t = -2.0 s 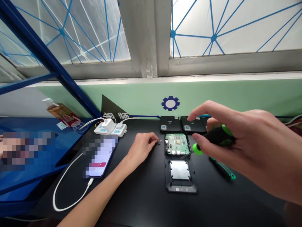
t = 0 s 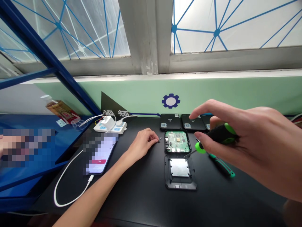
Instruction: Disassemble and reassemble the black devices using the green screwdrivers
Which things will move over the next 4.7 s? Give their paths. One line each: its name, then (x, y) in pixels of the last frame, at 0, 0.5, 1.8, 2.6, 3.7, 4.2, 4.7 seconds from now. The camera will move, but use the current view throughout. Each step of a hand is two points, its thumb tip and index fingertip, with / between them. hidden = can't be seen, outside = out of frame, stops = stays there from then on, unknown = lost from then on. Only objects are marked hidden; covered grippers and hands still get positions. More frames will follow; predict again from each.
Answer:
lime green and black screwdriver: (209, 141) (212, 141) hidden (236, 159) stops
left hand: (156, 140)/(158, 141) (156, 140)/(157, 142) (170, 144)/(168, 154) (168, 142)/(165, 151) (171, 152)/(165, 163) (170, 152)/(163, 163) (172, 155)/(172, 154)

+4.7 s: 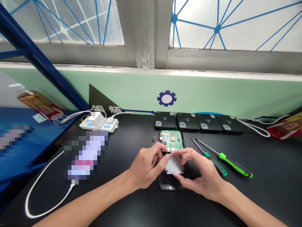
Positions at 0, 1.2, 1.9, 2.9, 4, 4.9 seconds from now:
silver metal plate: (174, 164) (177, 157) (177, 161) (179, 163) (190, 145) (188, 145)
left hand: (167, 156)/(167, 155) (178, 170)/(178, 147) (167, 155)/(169, 141) (174, 176)/(176, 152) (170, 188)/(172, 172) (165, 147)/(162, 165)
right hand: (179, 171)/(185, 167) (180, 166)/(177, 148) (180, 169)/(178, 151) (181, 172)/(177, 152) (188, 156)/(187, 136) (186, 155)/(185, 137)

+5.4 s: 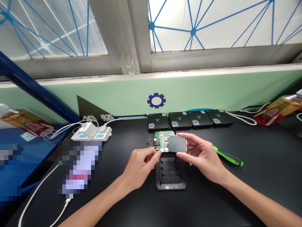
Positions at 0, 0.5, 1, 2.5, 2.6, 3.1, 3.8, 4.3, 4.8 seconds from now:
silver metal plate: (177, 144) (175, 146) (176, 145) (173, 152) (173, 153) (173, 153) (170, 155) (169, 154) (171, 158)
left hand: (161, 152)/(157, 165) (163, 160)/(161, 166) (161, 159)/(163, 162) (148, 134)/(155, 135) (150, 134)/(156, 135) (151, 142)/(153, 132) (170, 168)/(167, 146) (170, 167)/(165, 147) (173, 171)/(167, 149)
right hand: (177, 153)/(176, 136) (174, 154)/(174, 140) (175, 154)/(175, 138) (174, 163)/(170, 143) (174, 163)/(170, 143) (174, 165)/(170, 143) (172, 167)/(167, 144) (174, 166)/(170, 144) (175, 165)/(171, 150)

